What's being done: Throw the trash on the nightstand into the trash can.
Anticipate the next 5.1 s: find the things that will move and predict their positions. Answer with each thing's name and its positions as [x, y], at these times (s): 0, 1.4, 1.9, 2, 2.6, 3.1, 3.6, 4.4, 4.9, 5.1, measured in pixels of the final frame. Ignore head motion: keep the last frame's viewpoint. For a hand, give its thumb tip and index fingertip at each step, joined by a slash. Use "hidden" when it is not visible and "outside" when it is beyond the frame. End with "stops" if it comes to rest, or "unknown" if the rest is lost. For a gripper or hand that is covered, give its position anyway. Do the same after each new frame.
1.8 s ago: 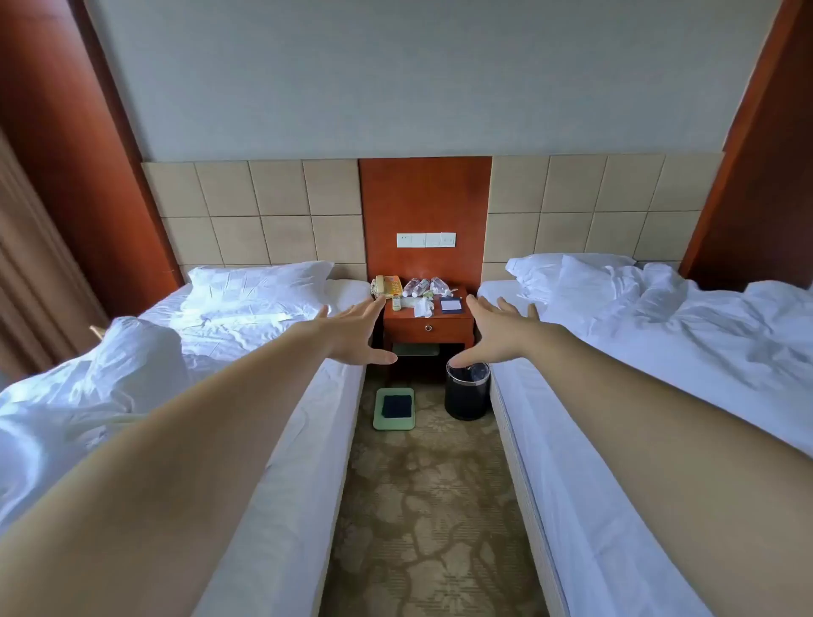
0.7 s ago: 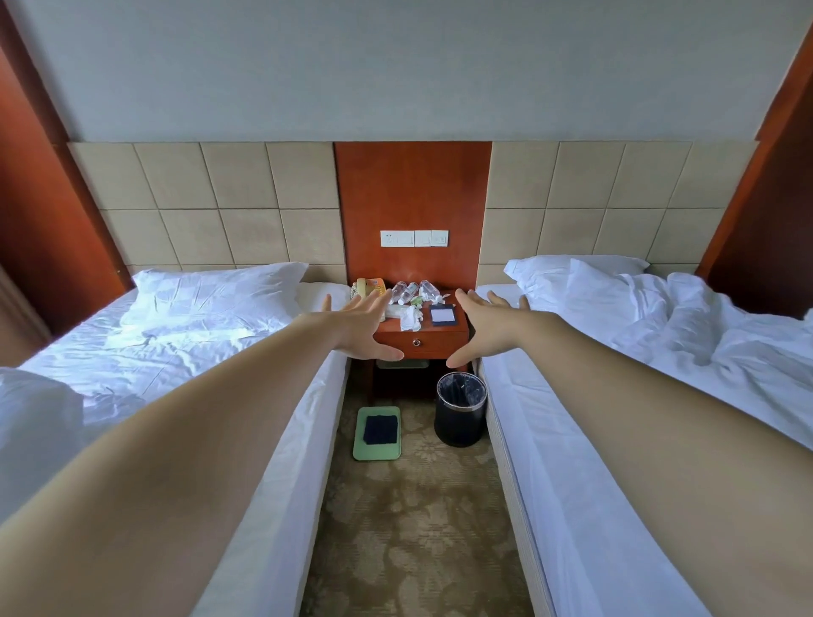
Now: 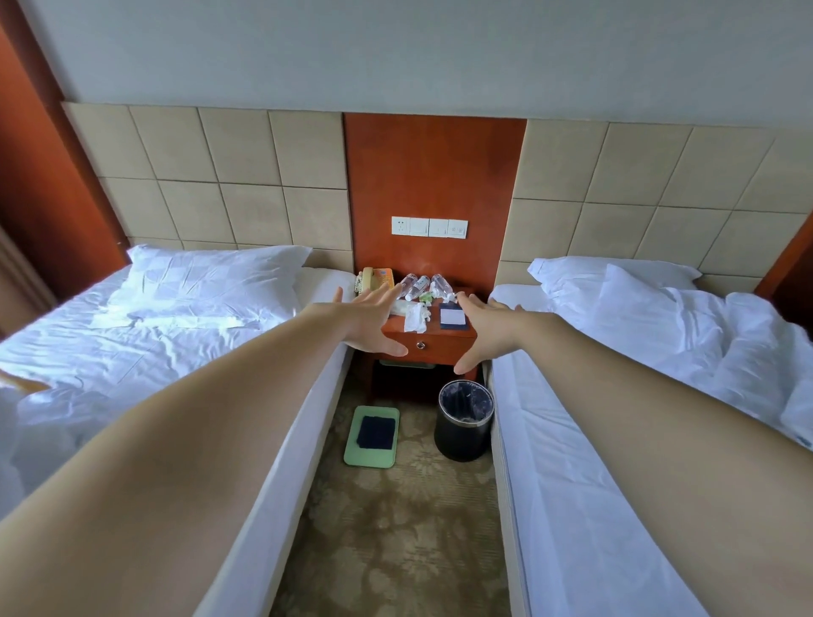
large white tissue: [417, 317] [417, 317] [417, 317] [417, 317] [417, 317] [417, 317] [417, 321] [421, 331] [445, 358] [457, 374]
left hand: [412, 347]/[405, 276] [405, 271]/[406, 236] [433, 252]/[427, 225] [433, 254]/[427, 228] [420, 260]/[416, 243] [415, 294]/[412, 281] [415, 320]/[410, 312] [418, 318]/[418, 319] [442, 331]/[445, 329] [454, 343]/[458, 344]
right hand: [454, 369]/[460, 289] [431, 282]/[438, 244] [455, 261]/[453, 232] [455, 261]/[453, 234] [441, 264]/[441, 246] [432, 289]/[432, 281] [427, 315]/[428, 308] [427, 317]/[428, 317] [457, 331]/[455, 330] [471, 344]/[469, 344]

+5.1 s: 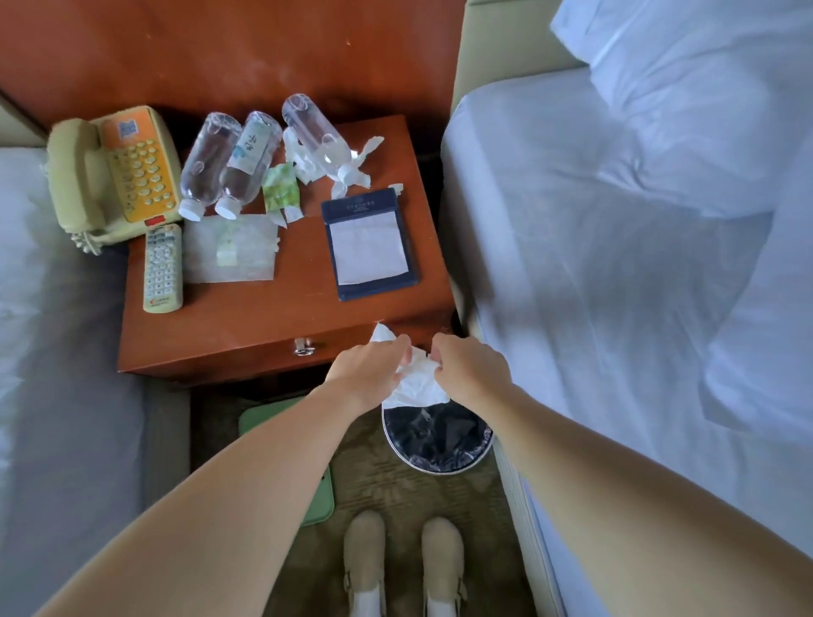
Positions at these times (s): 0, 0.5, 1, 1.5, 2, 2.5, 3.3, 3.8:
large white tissue: [413, 373] [436, 407] [430, 400] stops
left hand: [395, 365]/[404, 358] [428, 425]/[431, 392] [429, 397]/[431, 355] [341, 261]/[327, 239] [258, 240]/[240, 220] [270, 202]/[274, 197] [263, 205]/[270, 205] [274, 197]/[272, 192]
right hand: [444, 359]/[437, 352] [476, 411]/[465, 403] [457, 380]/[448, 364] [405, 274]/[409, 240] [310, 246]/[299, 210] [277, 207]/[278, 199] [315, 208]/[301, 213] [296, 201]/[289, 197]

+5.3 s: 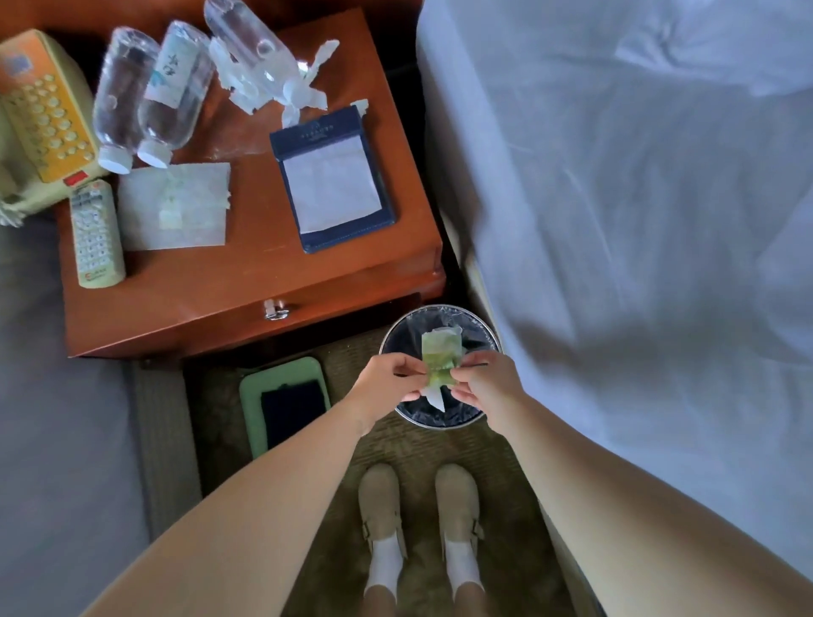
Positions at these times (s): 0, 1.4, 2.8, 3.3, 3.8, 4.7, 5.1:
twisted white tissue strip: [311, 76] [315, 99] [370, 122] [387, 147] [403, 123] [438, 262] [442, 335]
crumpled white tissue: [238, 79] [260, 80] [251, 145] stops
left hand: [428, 380]/[429, 373] [250, 99]/[234, 66] [284, 116]/[272, 99] [338, 106]/[338, 86] [363, 98]/[353, 83] [445, 245]/[444, 239] [437, 334]/[440, 322]
right hand: [452, 377]/[459, 363] [309, 80]/[309, 43] [367, 115]/[369, 90] [374, 104]/[374, 106] [394, 70]/[402, 74] [460, 249]/[454, 237] [472, 334]/[460, 337]

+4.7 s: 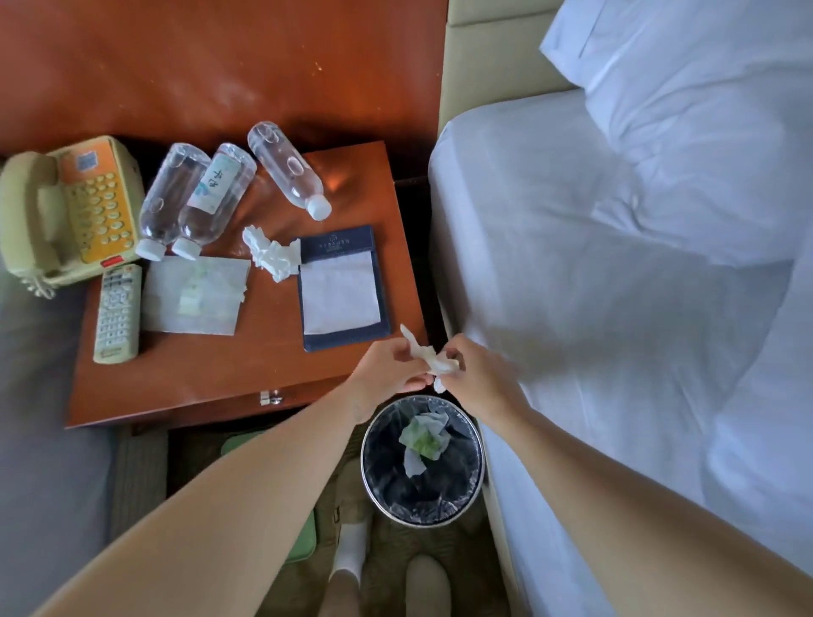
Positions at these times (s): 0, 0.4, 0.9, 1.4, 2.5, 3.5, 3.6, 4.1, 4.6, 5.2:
twisted white tissue strip: [429, 357] [427, 424] [422, 450] [422, 450] [422, 450] [422, 450] hidden hidden hidden hidden
crumpled white tissue: [272, 253] [272, 253] [272, 253] [272, 253] [298, 268] [430, 437] [431, 446] [424, 459] stops
left hand: [433, 363]/[433, 355] [419, 438]/[423, 427] [399, 471]/[398, 427] [252, 311]/[260, 294] [217, 246]/[223, 245] [403, 460]/[413, 439] [414, 482]/[415, 444] [376, 424]/[386, 392] [216, 329]/[200, 291] [194, 303]/[186, 267]
right hand: [446, 367]/[442, 354] [453, 442]/[441, 445] [424, 463]/[416, 436] [306, 306]/[300, 298] [310, 248]/[309, 250] [444, 453]/[435, 440] [437, 478]/[438, 447] [413, 416]/[406, 399] [251, 317]/[254, 295] [225, 282]/[240, 271]

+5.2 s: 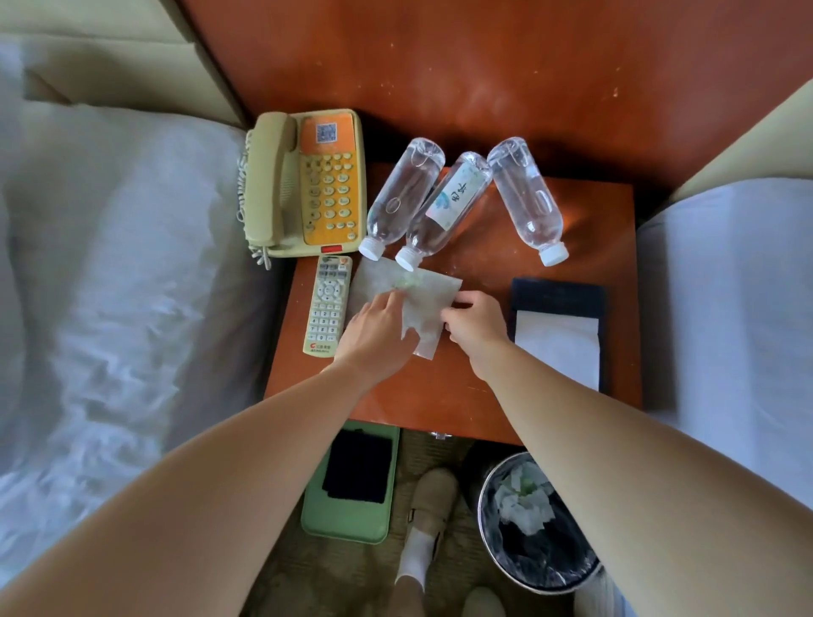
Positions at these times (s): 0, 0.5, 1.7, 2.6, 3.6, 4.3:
flat translucent packet: [406, 303] [454, 317] [559, 517] [542, 495] stops
tiny white paper scrap: hidden hidden [449, 325] [449, 325] [423, 314] [545, 443]
left hand: [409, 323]/[405, 279] [414, 301]/[403, 280] [545, 531]/[544, 528] [521, 461]/[536, 455] [415, 316]/[422, 305] [537, 438]/[543, 431]
right hand: [442, 309]/[450, 295] [495, 311]/[485, 305] [652, 603]/[650, 597] [631, 470]/[612, 453] [441, 306]/[443, 302] [565, 440]/[557, 438]

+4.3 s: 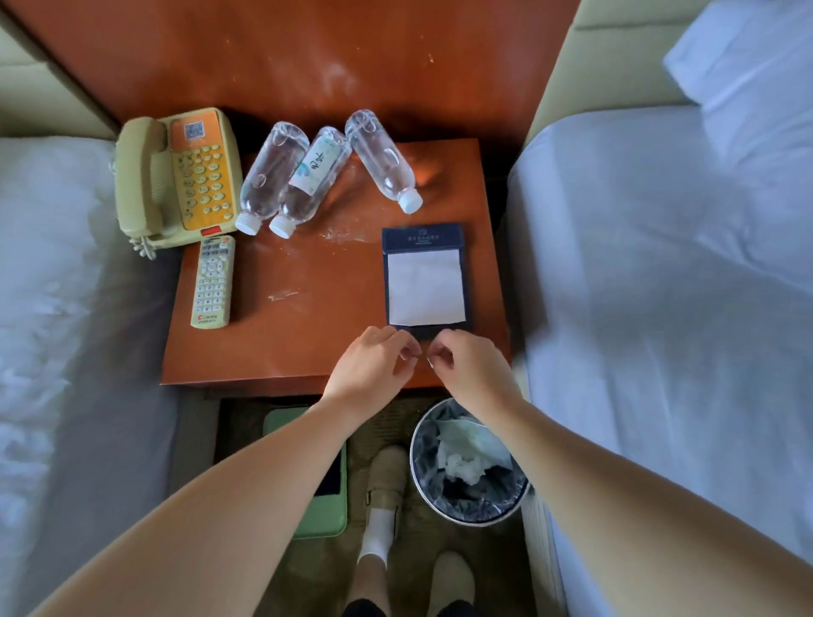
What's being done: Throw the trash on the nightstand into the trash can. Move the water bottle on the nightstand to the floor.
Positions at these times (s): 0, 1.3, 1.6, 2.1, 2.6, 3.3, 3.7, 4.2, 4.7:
clear water bottle with label: [313, 179] [313, 179] [313, 179] [313, 179] [327, 188] [345, 256] [364, 384] [343, 485] [364, 444]
left hand: [410, 355]/[418, 350] [399, 345]/[397, 318] [334, 286]/[322, 263] [268, 240]/[264, 220] [285, 245]/[308, 237] [314, 293]/[273, 237] [349, 455]/[357, 410] [335, 538]/[344, 498] [360, 474]/[365, 451]
right hand: [433, 350]/[429, 352] [460, 345]/[446, 325] [388, 303]/[379, 276] [305, 229]/[321, 214] [301, 206]/[315, 229] [383, 215]/[387, 246] [372, 321]/[384, 344] [333, 454]/[340, 458] [352, 431]/[354, 426]

